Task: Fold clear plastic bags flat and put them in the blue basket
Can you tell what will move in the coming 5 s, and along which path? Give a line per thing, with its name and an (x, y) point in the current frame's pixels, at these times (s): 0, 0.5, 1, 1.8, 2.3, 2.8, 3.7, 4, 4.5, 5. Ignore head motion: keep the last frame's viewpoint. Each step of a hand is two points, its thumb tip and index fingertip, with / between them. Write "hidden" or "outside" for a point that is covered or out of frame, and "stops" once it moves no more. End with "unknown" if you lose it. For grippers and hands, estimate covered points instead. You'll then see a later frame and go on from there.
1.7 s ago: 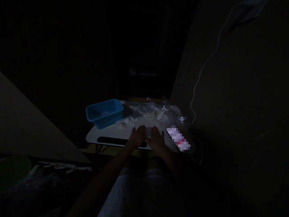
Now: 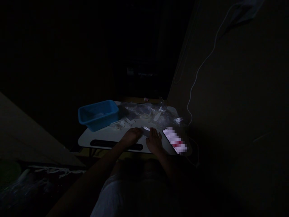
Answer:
left hand: (140, 136)/(143, 134) (140, 132)/(145, 130) (140, 137)/(144, 136) (138, 134)/(141, 132) (141, 132)/(146, 128) (141, 132)/(141, 136) (139, 137)/(141, 130) stops
right hand: (148, 138)/(151, 128) (147, 138)/(150, 128) (148, 138)/(150, 128) (148, 138)/(150, 128) (148, 139)/(150, 127) (151, 133)/(148, 130) (154, 133)/(151, 127) (150, 134)/(148, 127) (141, 138)/(140, 131) (144, 134)/(150, 127)

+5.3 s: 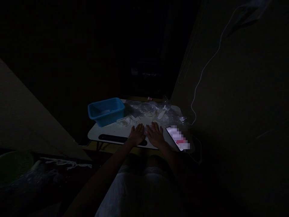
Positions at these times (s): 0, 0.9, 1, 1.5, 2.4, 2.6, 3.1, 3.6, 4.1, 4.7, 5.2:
right hand: (147, 132)/(147, 125) (149, 130)/(155, 124) (147, 131)/(151, 124) (148, 132)/(149, 126) (148, 131)/(154, 125) (146, 132)/(148, 125) (146, 132)/(149, 125) (148, 131)/(154, 125) (146, 133)/(146, 126) (149, 130)/(155, 125) (150, 129)/(146, 123)

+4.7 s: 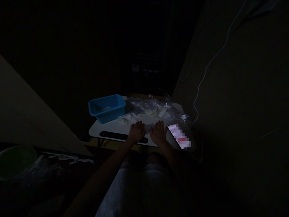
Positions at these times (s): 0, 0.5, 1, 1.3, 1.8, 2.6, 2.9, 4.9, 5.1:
clear plastic bag: (148, 128) (149, 127) (149, 128) (147, 129) (146, 130) (144, 129) (141, 125) (106, 111) (106, 111)
left hand: (145, 130)/(144, 124) (145, 131)/(144, 122) (145, 130)/(144, 123) (142, 125)/(143, 127) (141, 125)/(141, 128) (139, 124)/(139, 126) (137, 120)/(137, 123) unknown
right hand: (150, 128)/(156, 123) (151, 127)/(148, 120) (149, 127)/(148, 127) (147, 125)/(145, 125) (143, 124)/(142, 125) (147, 124)/(147, 126) (144, 122)/(146, 123) (110, 115)/(109, 114) (111, 114)/(111, 114)

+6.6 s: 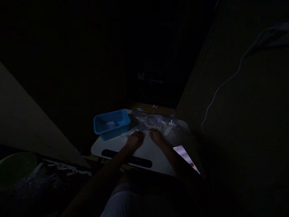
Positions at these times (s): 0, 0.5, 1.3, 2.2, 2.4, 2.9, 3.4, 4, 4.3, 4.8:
clear plastic bag: (148, 127) (145, 127) (151, 142) (152, 156) (150, 150) (148, 151) (149, 153) (148, 154) (148, 153) (149, 151)
left hand: (143, 137)/(144, 137) (141, 137)/(142, 136) (151, 146)/(150, 137) (146, 145)/(140, 152) (145, 144)/(142, 150) (144, 144)/(140, 149) (140, 144)/(140, 150) (139, 147)/(139, 152) (138, 148)/(139, 151) (140, 152)/(138, 149)
right hand: (151, 133)/(148, 130) (144, 129)/(142, 130) (149, 135)/(154, 139) (162, 145)/(160, 145) (157, 155)/(156, 146) (158, 152)/(157, 154) unknown

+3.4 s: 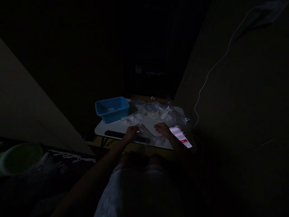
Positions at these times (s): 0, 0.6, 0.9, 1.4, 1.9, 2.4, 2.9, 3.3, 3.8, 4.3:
clear plastic bag: (147, 133) (146, 134) (147, 133) (148, 133) (151, 135) (152, 137) (153, 137) (152, 138) (152, 136) (152, 133)
left hand: (139, 125)/(139, 131) (138, 129)/(138, 133) (137, 130)/(138, 132) (139, 132)/(137, 131) (147, 136)/(149, 131) (149, 140)/(148, 130) (150, 140)/(149, 130) unknown

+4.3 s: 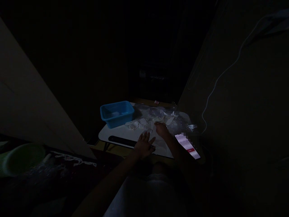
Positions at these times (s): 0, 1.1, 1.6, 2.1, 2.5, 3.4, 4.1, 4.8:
right hand: (157, 127)/(154, 125) (165, 133)/(162, 130) (161, 139)/(158, 133) (160, 139)/(157, 134) (161, 138)/(158, 132) (162, 138)/(158, 133) (161, 133)/(162, 129) (164, 135)/(162, 131)

